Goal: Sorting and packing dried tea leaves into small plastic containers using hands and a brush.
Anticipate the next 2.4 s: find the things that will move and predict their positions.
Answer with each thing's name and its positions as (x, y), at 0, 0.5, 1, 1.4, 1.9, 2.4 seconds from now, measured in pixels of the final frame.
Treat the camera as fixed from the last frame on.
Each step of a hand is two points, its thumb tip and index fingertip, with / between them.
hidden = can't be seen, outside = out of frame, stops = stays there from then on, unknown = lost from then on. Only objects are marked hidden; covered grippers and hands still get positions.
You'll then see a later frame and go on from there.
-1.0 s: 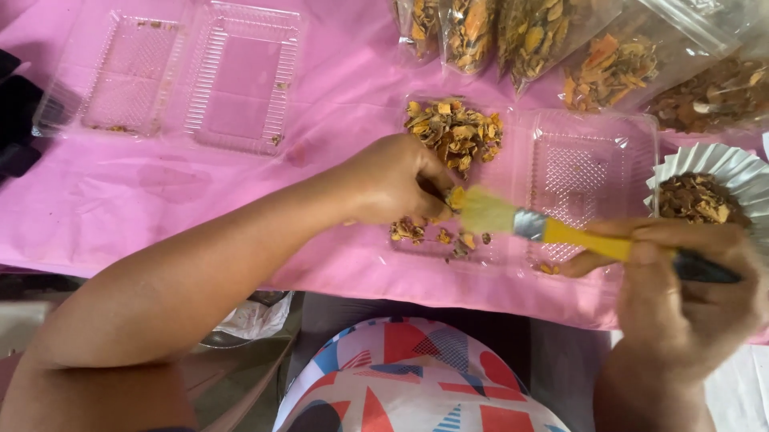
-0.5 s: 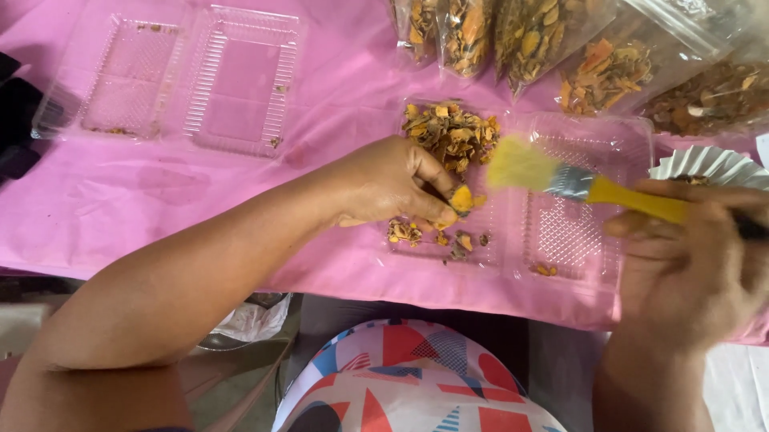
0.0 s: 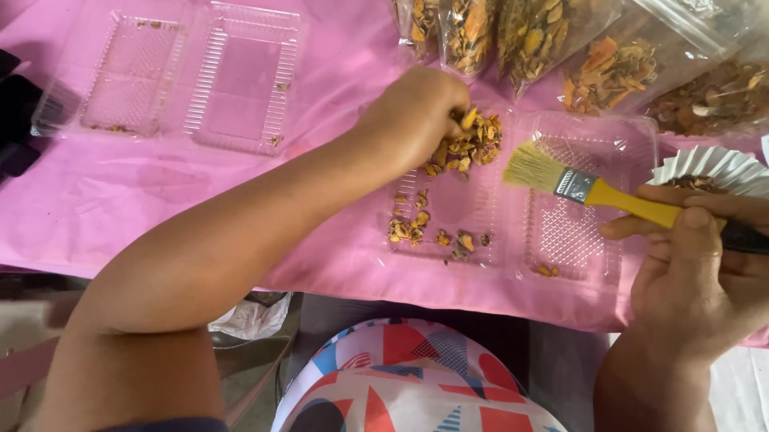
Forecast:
yellow-handled brush: (628, 204) (617, 207) (579, 223) stops
yellow dried tea piece: (469, 118) (465, 126) (462, 134) stops
left hand: (450, 128)/(449, 135) (430, 141)/(429, 155) (397, 248)/(409, 255) (398, 247)/(423, 243) (418, 256)/(434, 264) (436, 262)/(464, 261)
right hand: (695, 203)/(684, 206) (684, 211)/(678, 203) (611, 223)/(619, 224) (614, 223)/(616, 221) (614, 227)/(617, 224) (618, 225)/(621, 216)

